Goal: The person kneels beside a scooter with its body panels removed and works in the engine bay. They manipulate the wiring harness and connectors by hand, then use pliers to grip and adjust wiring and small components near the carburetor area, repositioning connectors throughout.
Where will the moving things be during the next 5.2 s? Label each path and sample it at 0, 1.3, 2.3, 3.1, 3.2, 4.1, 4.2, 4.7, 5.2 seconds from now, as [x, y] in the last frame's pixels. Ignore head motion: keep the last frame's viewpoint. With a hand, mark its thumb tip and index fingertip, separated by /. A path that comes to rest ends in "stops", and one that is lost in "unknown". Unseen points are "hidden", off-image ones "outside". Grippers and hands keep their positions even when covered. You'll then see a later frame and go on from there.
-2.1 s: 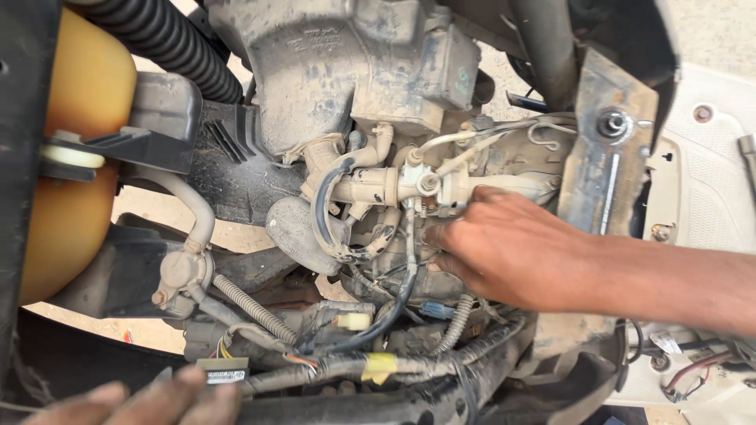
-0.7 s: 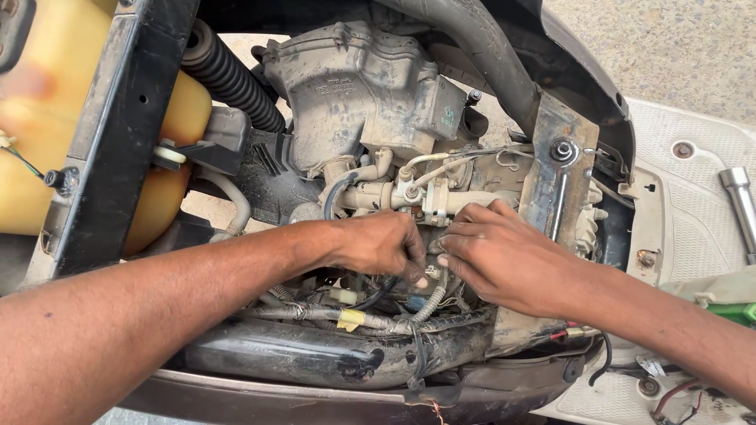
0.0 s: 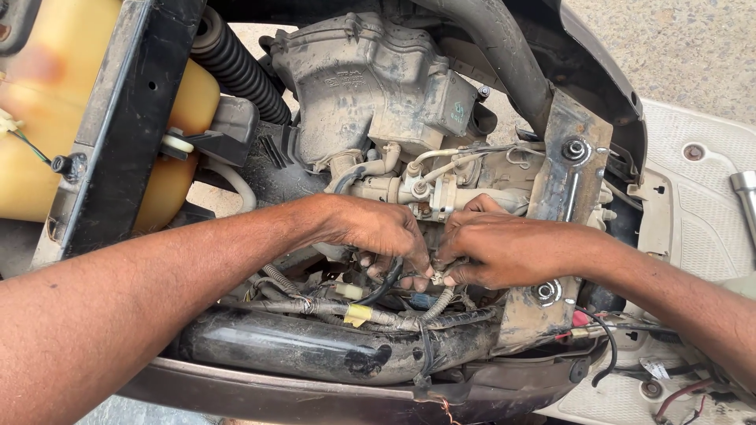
white connector on ribbed grey cable: [439, 279] [434, 283] [426, 276] [424, 278] [424, 279] [426, 276] [427, 280] [423, 279] [430, 277]
left hand: [427, 276]/[417, 288] [425, 281]/[391, 281] [419, 274]/[385, 280] [420, 272]/[386, 285] [420, 276]/[385, 286] [412, 275]/[379, 278] stops
right hand: [452, 284]/[438, 262] [454, 287]/[438, 262] [428, 291]/[427, 265] [432, 292]/[425, 260] [434, 293]/[428, 261] [437, 296]/[424, 271] [440, 293]/[425, 267] [431, 286]/[422, 269] [442, 283]/[419, 267]

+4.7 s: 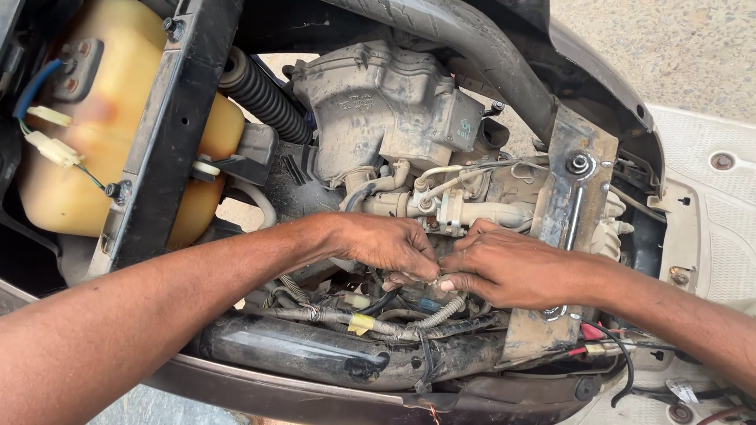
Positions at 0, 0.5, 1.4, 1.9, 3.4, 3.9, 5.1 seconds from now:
white connector on ribbed grey cable: [442, 283] [449, 282] [456, 272] [456, 300] [459, 292] [455, 293] [456, 281]
left hand: [440, 279]/[400, 288] [441, 277]/[402, 284] [454, 271]/[446, 279] [450, 296]/[452, 287] [446, 279]/[457, 274] [451, 288]/[450, 267] [455, 302]/[446, 283]
right hand: [450, 291]/[443, 275] [461, 288]/[439, 272] [456, 277]/[461, 260] [476, 312]/[461, 291] [494, 309]/[483, 292] [479, 305]/[477, 277] [482, 285]/[473, 251]

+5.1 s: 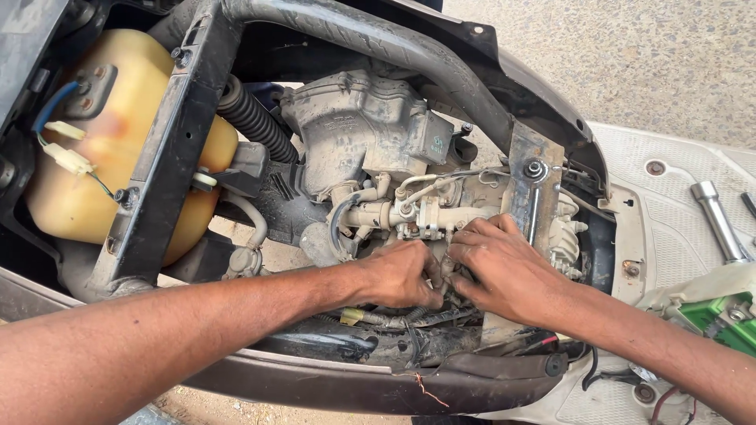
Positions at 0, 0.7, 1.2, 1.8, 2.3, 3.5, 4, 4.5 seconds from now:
teal-handled needle-nose pliers: hidden hidden hidden hidden hidden outside outside [680, 332]
white connector on ribbed grey cable: [435, 287] [447, 299] [440, 287] [462, 271] [467, 266] [431, 256] [442, 260] [449, 248]
left hand: [436, 307]/[427, 291] [448, 301]/[426, 291] [423, 285]/[427, 280] [448, 291]/[469, 281] [471, 292]/[476, 276] [447, 277]/[443, 265] [456, 279]/[457, 267] [461, 268]/[457, 260]
right hand: [457, 288]/[448, 259] [457, 314]/[458, 296] [476, 322]/[470, 300] [488, 310]/[498, 285] [494, 297]/[508, 264] outside outside [736, 420]/[703, 355]

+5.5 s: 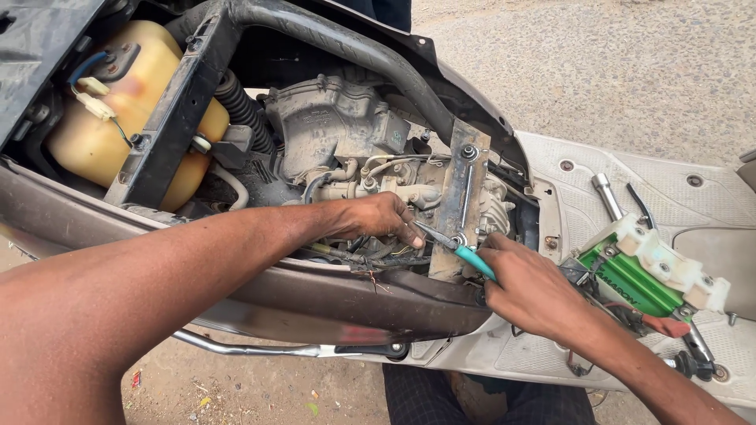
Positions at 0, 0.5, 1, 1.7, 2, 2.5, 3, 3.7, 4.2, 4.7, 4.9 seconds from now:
teal-handled needle-nose pliers: [463, 250] [450, 231] [440, 229] [455, 246] [514, 316] [492, 408] [505, 418] outside [548, 266] [435, 223] [437, 231]
white connector on ribbed grey cable: [408, 236] [397, 245] [403, 245] hidden hidden hidden hidden hidden [413, 259] [414, 269] [414, 274]
left hand: [417, 247]/[416, 243] [411, 250]/[408, 247] [415, 246]/[414, 249] [406, 276]/[410, 274] [413, 244]/[416, 228] [406, 264]/[413, 247] [404, 265]/[415, 258] [430, 247]/[446, 242] [426, 262]/[430, 261] [430, 271]/[430, 263] [433, 279]/[436, 274]
right hand: [503, 285]/[491, 267] [480, 243]/[476, 248] [478, 237]/[462, 232] [494, 272]/[473, 245] [522, 357]/[516, 331] outside/[507, 411] [508, 415]/[506, 405] outside [519, 298]/[526, 272] [434, 246]/[443, 227] [434, 252]/[446, 236]

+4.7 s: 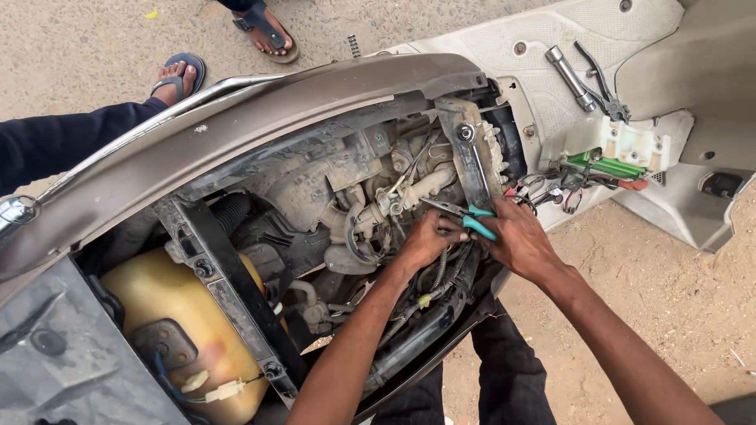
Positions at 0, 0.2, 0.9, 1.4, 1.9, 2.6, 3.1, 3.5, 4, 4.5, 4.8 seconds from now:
teal-handled needle-nose pliers: [469, 217] [470, 220] [503, 208] [524, 235] [506, 235] [502, 237] [501, 233] stops
left hand: [464, 236]/[454, 221] [469, 241]/[462, 228] [474, 237]/[474, 230] [472, 239]/[470, 230] [474, 238]/[473, 230] [482, 239]/[476, 233] [480, 233]/[477, 229] stops
right hand: [479, 240]/[476, 219] [479, 242]/[479, 223] [484, 228]/[492, 220] [555, 265]/[535, 229] [538, 259]/[518, 232] [532, 261]/[515, 239] [525, 258]/[510, 235] [526, 259]/[511, 233] [524, 256]/[514, 249] [525, 259]/[514, 234] [526, 257]/[510, 233]

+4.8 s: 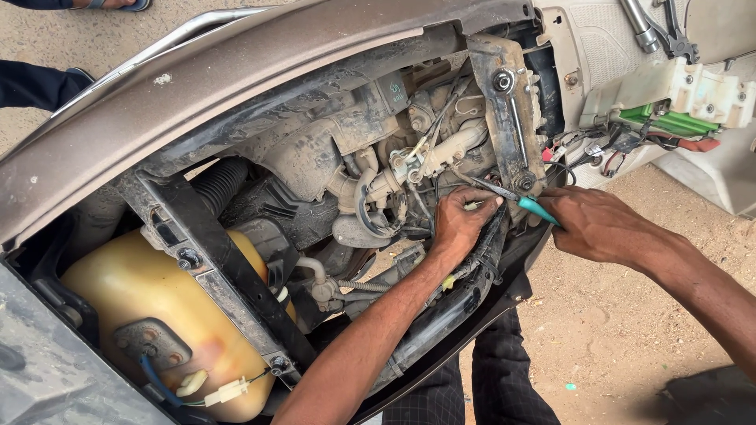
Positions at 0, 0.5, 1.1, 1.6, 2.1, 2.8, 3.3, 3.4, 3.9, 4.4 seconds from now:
teal-handled needle-nose pliers: [523, 202] [527, 208] [529, 210] [529, 205] [527, 210] [614, 161] [605, 257] [600, 268] [593, 301] [591, 300]
white connector on ribbed grey cable: [472, 205] [485, 214] [493, 212] [483, 212] [485, 214] [479, 217] [480, 212] [486, 205] [464, 199] [464, 199]
left hand: [499, 204]/[496, 201] [512, 214]/[495, 203] [512, 207]/[499, 201] [507, 204]/[503, 197] [518, 216]/[496, 206] [511, 226]/[490, 214] [495, 205]/[499, 196] [497, 185]/[503, 176] [438, 225]/[448, 212] [419, 219]/[418, 196]
right hand: [559, 230]/[538, 202] [566, 235]/[547, 219] [565, 254]/[541, 227] [560, 243]/[535, 223] [554, 247]/[531, 224] [606, 227]/[593, 175] [617, 298]/[593, 278] [614, 310]/[590, 289] [604, 341]/[585, 318] [605, 339]/[582, 319]

